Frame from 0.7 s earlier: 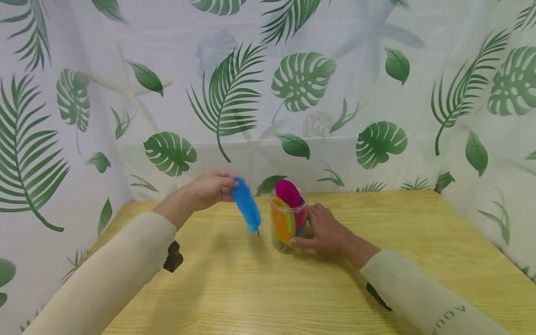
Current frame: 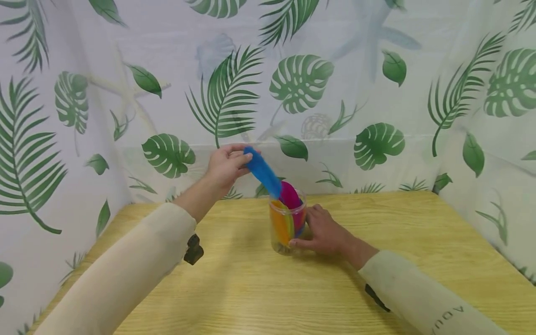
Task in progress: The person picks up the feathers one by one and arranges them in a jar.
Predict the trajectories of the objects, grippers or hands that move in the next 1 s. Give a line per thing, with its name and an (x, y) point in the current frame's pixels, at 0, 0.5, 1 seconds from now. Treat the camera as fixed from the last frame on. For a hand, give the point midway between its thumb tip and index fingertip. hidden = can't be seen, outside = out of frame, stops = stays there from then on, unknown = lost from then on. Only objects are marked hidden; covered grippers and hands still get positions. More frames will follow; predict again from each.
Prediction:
blue feather: (264, 173) (283, 208) (283, 208)
left hand: (262, 153) (273, 164) unknown

